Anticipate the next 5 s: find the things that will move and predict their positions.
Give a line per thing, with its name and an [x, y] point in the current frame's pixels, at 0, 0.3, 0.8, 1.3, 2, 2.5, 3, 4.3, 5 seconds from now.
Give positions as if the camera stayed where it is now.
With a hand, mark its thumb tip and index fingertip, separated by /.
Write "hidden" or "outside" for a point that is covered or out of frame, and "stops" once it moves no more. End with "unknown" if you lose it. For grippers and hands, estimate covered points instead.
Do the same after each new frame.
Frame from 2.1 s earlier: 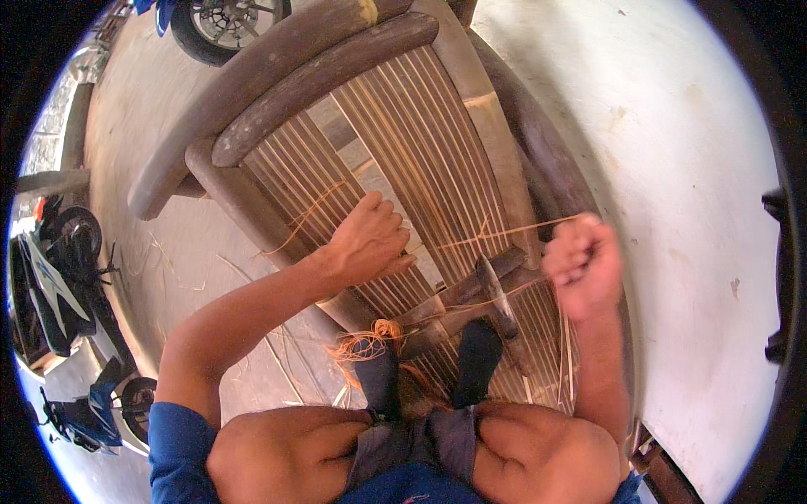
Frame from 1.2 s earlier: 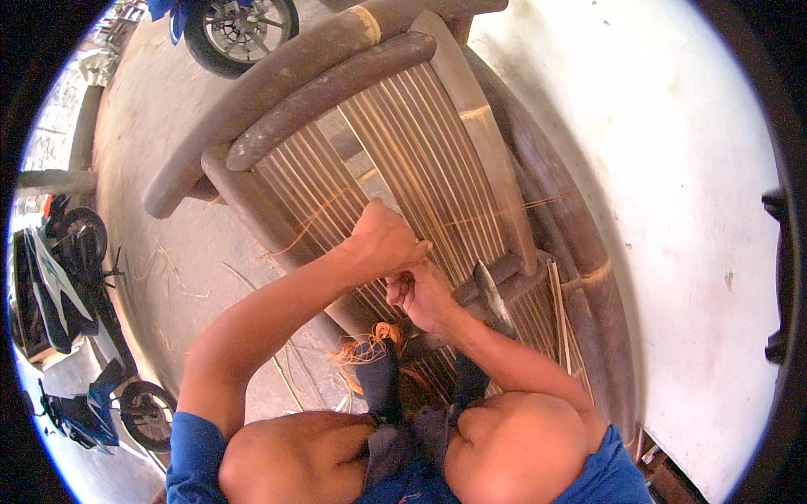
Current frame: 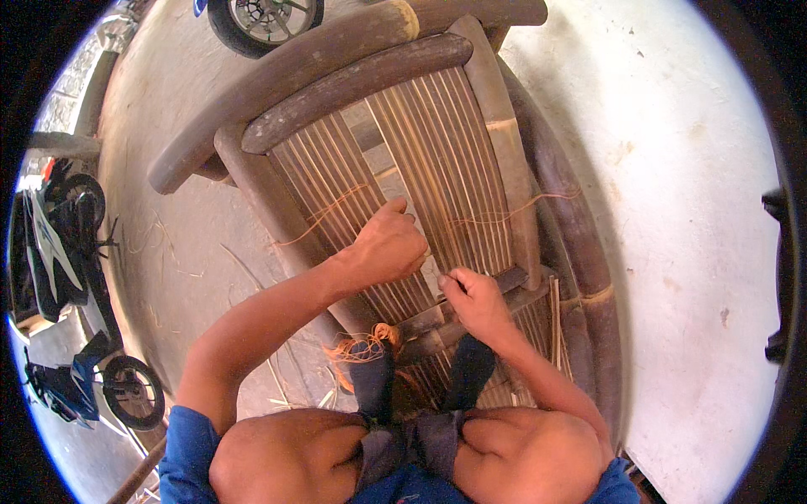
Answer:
thin orange string: [479, 222] [481, 221] [472, 215] [432, 241] [525, 272] [498, 275] [504, 278] [509, 296] [509, 292]
left hand: [416, 262]/[402, 255] [427, 271]/[422, 265] [407, 277]/[416, 264] [403, 309]/[411, 295] [406, 274]/[394, 257] [401, 275]/[392, 259] [406, 293]/[425, 275] [396, 321]/[398, 301] [392, 326]/[395, 308]
right hand: [440, 280]/[447, 288] [438, 262]/[424, 263] [418, 283]/[410, 287] [493, 236]/[474, 201] [677, 318]/[699, 305] [429, 293]/[442, 280] [408, 284]/[420, 306] [384, 345]/[400, 343] [394, 328]/[408, 334]

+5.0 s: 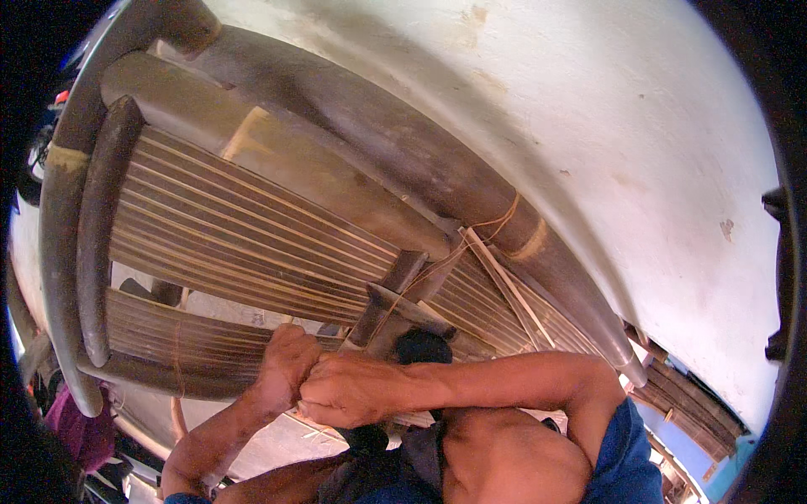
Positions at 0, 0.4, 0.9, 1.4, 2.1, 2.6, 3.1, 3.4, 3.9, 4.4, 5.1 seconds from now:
thin orange string: [414, 283] [415, 283] [415, 283] [212, 495] stops
thin orange string: [178, 353] [178, 353] [178, 353] [185, 351] [194, 349] [191, 296] [175, 222] [209, 236] [196, 210] [193, 286] [199, 300]
left hand: [319, 380]/[310, 362] [320, 380]/[312, 364] [320, 375]/[315, 360] [195, 341]/[186, 320] [153, 293]/[152, 275] [188, 297]/[175, 288] [172, 262]/[175, 279] [193, 263]/[183, 276] [194, 279]/[189, 280] [196, 287]/[181, 285] [200, 300]/[195, 287]
right hand: [304, 415]/[324, 404] [299, 415]/[319, 404] [302, 412]/[323, 403] [333, 290]/[350, 268] [215, 325]/[210, 321] [191, 262]/[231, 301] [203, 319]/[216, 305] [185, 291]/[186, 295] [216, 311]/[219, 300] [256, 320]/[269, 305] [212, 291]/[206, 294]

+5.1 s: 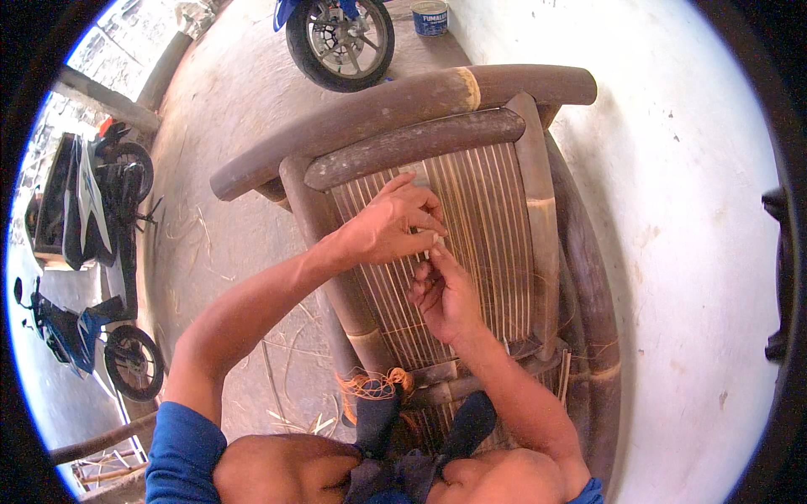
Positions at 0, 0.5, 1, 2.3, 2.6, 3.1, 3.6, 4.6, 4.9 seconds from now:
thin orange string: [438, 243] [426, 244] [424, 260] [435, 231] [429, 251] [409, 267] [429, 233] [441, 281] [438, 279]
left hand: [433, 244]/[429, 235] [413, 251]/[408, 237] [392, 291]/[390, 278] [423, 256]/[406, 232] [416, 255]/[410, 236] [430, 297]/[440, 269] [439, 254]/[444, 238] [423, 231]/[426, 212] [422, 227]/[419, 216]
right hand: [436, 249]/[425, 246] [414, 257]/[413, 257] [460, 218]/[452, 182] [447, 232]/[451, 216] [434, 263]/[439, 261] [399, 282]/[414, 294] [428, 205]/[425, 232] [457, 331]/[457, 326] [459, 331]/[456, 331]

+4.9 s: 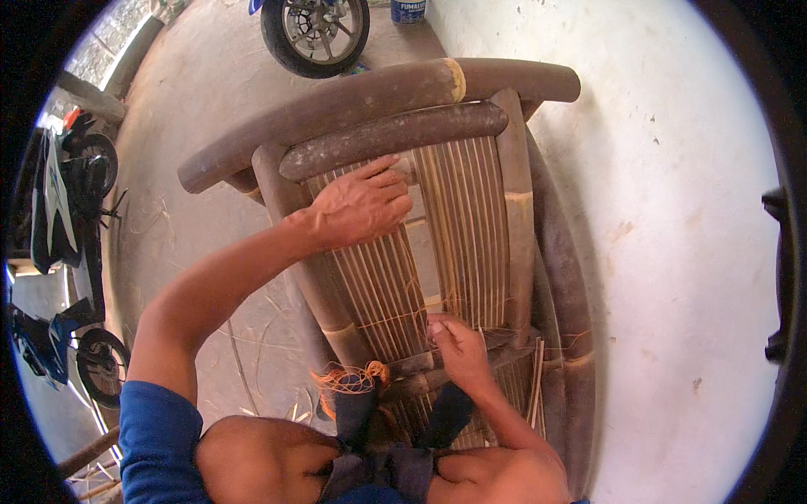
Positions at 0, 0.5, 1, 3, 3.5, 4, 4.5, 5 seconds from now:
thin orange string: [414, 271] [467, 248] [454, 187] [458, 243] [456, 218] [471, 223] [460, 224] [337, 289]
left hand: [397, 218]/[395, 208] [403, 231]/[392, 219] [424, 193]/[398, 195] [420, 229]/[396, 221] [401, 220]/[400, 216] [412, 221]/[405, 215] [401, 242]/[392, 232] [341, 206]/[392, 185]
right hand: [436, 322]/[431, 322] [529, 263]/[509, 282] [532, 231]/[520, 224] [401, 222]/[392, 228] [418, 258]/[433, 256] [421, 243]/[414, 253] [408, 238]/[407, 238] [326, 410]/[305, 332]

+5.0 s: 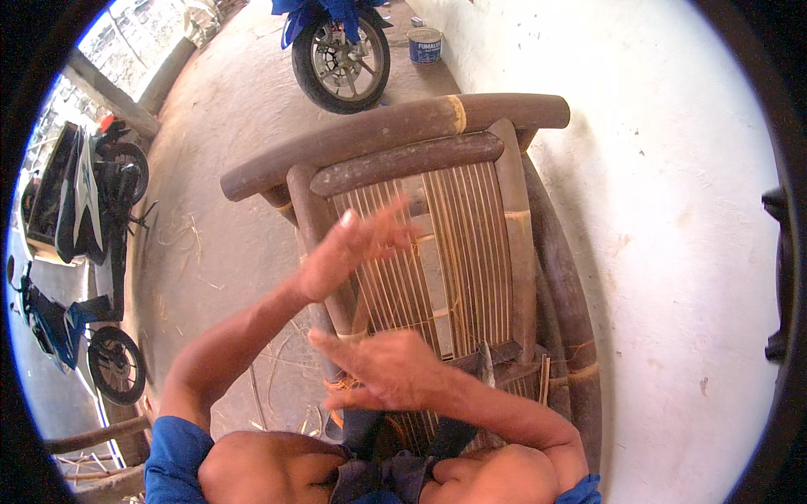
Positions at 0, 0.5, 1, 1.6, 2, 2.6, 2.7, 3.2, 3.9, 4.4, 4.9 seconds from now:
thin orange string: [353, 283] [352, 274] [418, 255] [416, 239] [410, 241] [378, 292] [396, 280] [410, 284] [424, 263] [364, 327] [295, 239]
left hand: [360, 211]/[404, 202] [261, 209]/[239, 223] [410, 266]/[425, 236] [421, 255]/[422, 227] [401, 238]/[415, 220] [383, 302]/[385, 277] [396, 272]/[397, 243] [422, 270]/[423, 245] [428, 292]/[434, 278] [345, 339]/[331, 332] [224, 226]/[250, 243]
right hand: [333, 397]/[322, 322] [426, 315]/[432, 310] [432, 284]/[429, 283] [389, 161]/[402, 185] [410, 241]/[422, 264] [390, 306]/[406, 310] [391, 307]/[407, 312] [401, 306]/[417, 312] [429, 263]/[436, 287] [383, 434]/[405, 422] [408, 448]/[415, 454]

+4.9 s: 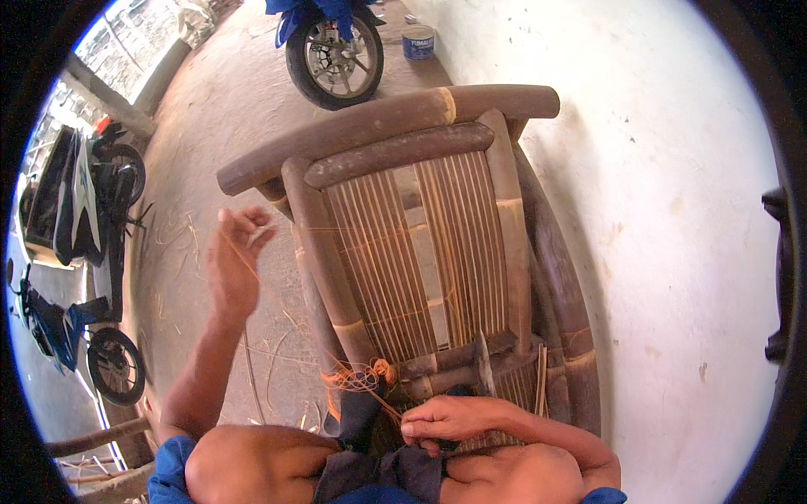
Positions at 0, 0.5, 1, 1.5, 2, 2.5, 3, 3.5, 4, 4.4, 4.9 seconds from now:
thin orange string: [444, 295] [444, 295] [440, 311] [487, 267] [516, 314] [512, 314] [514, 309] [519, 322] [513, 322] [511, 314] [517, 314]
thin orange string: [290, 229] [312, 265] [362, 250] stops
left hand: [220, 218]/[246, 235] [212, 285]/[202, 292] [432, 307]/[427, 290] [438, 294]/[424, 301] [422, 305]/[409, 303] [409, 306]/[404, 300] [414, 309]/[405, 298] [421, 318]/[408, 310] [425, 313]/[412, 306] stops
right hand: [405, 438]/[412, 445] [427, 343]/[435, 326] [419, 328]/[426, 315] [417, 306]/[416, 312] [428, 301]/[419, 307] [423, 316]/[415, 325] [418, 320]/[413, 324] [424, 315]/[413, 321] [427, 317]/[414, 323] [437, 327]/[429, 323] [433, 332]/[435, 334]

